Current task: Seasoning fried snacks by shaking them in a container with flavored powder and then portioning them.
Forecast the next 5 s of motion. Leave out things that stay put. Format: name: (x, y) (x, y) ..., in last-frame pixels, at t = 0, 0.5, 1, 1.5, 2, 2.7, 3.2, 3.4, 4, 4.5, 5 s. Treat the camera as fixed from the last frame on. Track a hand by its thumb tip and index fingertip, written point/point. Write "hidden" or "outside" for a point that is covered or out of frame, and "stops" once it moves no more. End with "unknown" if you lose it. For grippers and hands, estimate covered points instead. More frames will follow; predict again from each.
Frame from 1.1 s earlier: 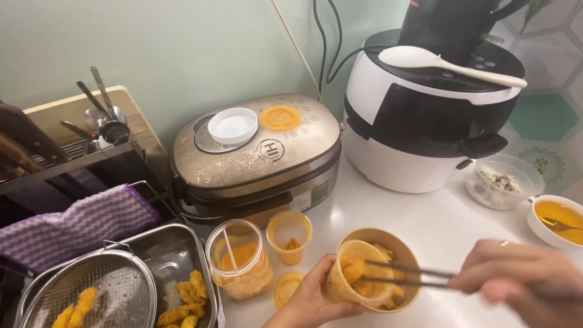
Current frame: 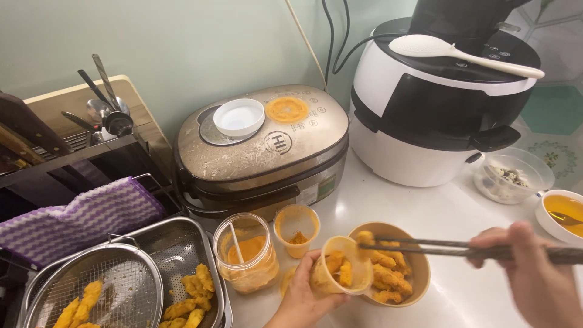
powder-coated plastic cup: (341, 267) (343, 274) (339, 258) (342, 270) (336, 262) (348, 278) (337, 264) (335, 264) (357, 273) (335, 256) (340, 272)
pair of dark chopsticks: (474, 251) (470, 264) (469, 252) (465, 277) (466, 264) (460, 291) (464, 253) (490, 252) (431, 306) (467, 255) (460, 289)
seasoned fried snack piece: hidden hidden hidden hidden hidden hidden (357, 246) (385, 242) hidden hidden hidden
left hand: (349, 300)/(330, 253) (347, 300)/(330, 253) (346, 280)/(319, 243) (347, 287)/(325, 253) (340, 284)/(318, 246) (350, 294)/(334, 256) (339, 290)/(321, 247) (339, 289)/(322, 248) (351, 295)/(345, 250) (336, 283)/(317, 241) (345, 295)/(332, 251)
right hand: (512, 232)/(475, 250) (497, 244)/(481, 254) (468, 238)/(451, 250) (473, 254)/(455, 260) (482, 245)/(458, 262) (444, 273)/(431, 281) (468, 234)/(443, 249) (470, 236)/(454, 244) (377, 302)/(375, 289) (468, 238)/(449, 251) (440, 296)/(430, 281)

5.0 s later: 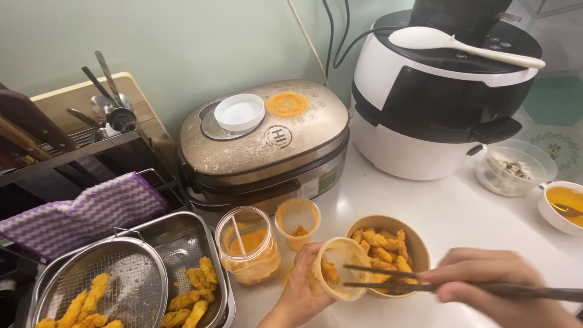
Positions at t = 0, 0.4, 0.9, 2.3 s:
powder-coated plastic cup: (341, 269) (341, 265) (338, 272) (338, 256)
pair of dark chopsticks: (460, 285) (428, 283) (475, 262) (478, 248)
seasoned fried snack piece: hidden (338, 268) (376, 240) hidden
left hand: (346, 292)/(333, 248) (342, 284)/(325, 244) (346, 292)/(327, 251) (344, 287)/(321, 241)
right hand: (440, 292)/(430, 277) (392, 271)/(390, 275) (482, 249)/(467, 250) (470, 236)/(453, 248)

